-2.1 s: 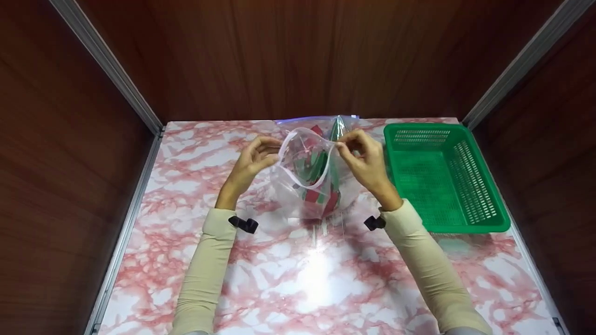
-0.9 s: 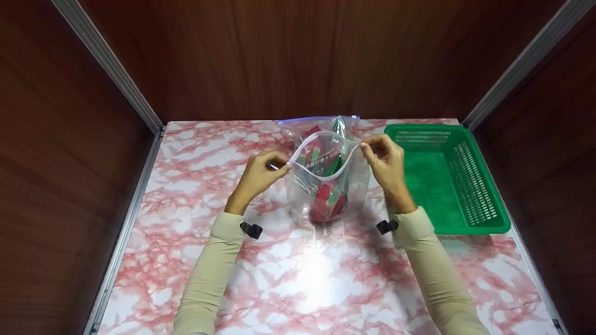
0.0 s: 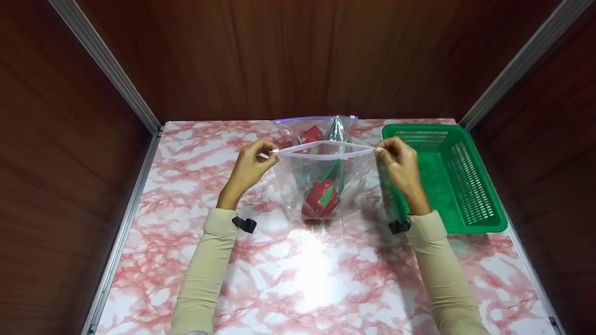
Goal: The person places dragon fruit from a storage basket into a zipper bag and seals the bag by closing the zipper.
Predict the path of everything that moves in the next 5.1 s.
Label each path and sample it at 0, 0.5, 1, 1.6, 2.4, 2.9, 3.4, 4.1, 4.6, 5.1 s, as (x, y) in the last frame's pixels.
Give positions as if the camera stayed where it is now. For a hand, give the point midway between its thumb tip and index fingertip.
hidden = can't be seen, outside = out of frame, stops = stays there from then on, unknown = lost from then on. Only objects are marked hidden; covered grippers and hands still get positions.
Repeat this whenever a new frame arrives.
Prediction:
left hand: (282, 151) (285, 153) (290, 153) (292, 154) (293, 154) (293, 154) (293, 153) (292, 153) (288, 153) (287, 153)
right hand: (382, 146) (380, 143) (361, 126) (311, 130) (291, 147) (291, 149) (292, 150) (298, 151) (306, 151) (312, 151)

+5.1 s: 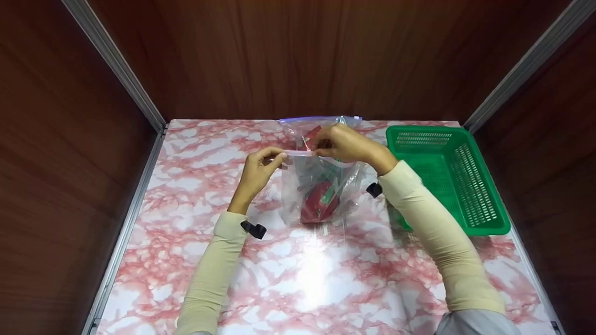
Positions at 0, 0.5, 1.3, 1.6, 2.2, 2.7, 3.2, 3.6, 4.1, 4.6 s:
left hand: (292, 152) (290, 153) (286, 153) (285, 153) (282, 154) (280, 153) (279, 153) (279, 153) (280, 156) (299, 183)
right hand: (317, 151) (326, 152) (341, 151) (344, 151) (352, 151) (362, 151) (373, 148) stops

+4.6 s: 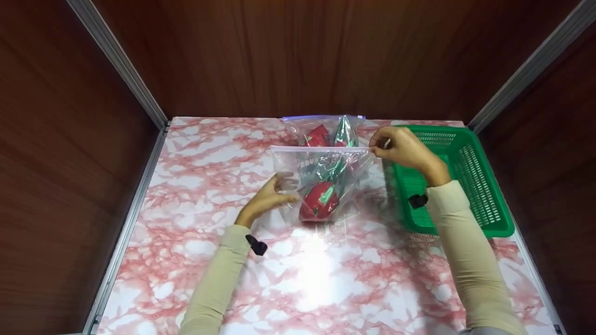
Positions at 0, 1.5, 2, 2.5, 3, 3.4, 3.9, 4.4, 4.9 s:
clear pink-zipper bag with one dragon fruit: (320, 182) (323, 181) (322, 182) (319, 175) (308, 167) (294, 161) (280, 157) (270, 153) (263, 151)
left hand: (301, 182) (305, 196) (304, 198) (299, 188) (295, 186) (287, 183) (276, 178) (262, 171) (250, 167)
right hand: (376, 147) (349, 190) (343, 199) (339, 189) (334, 176) (324, 169) (311, 163) (300, 160) (292, 163)

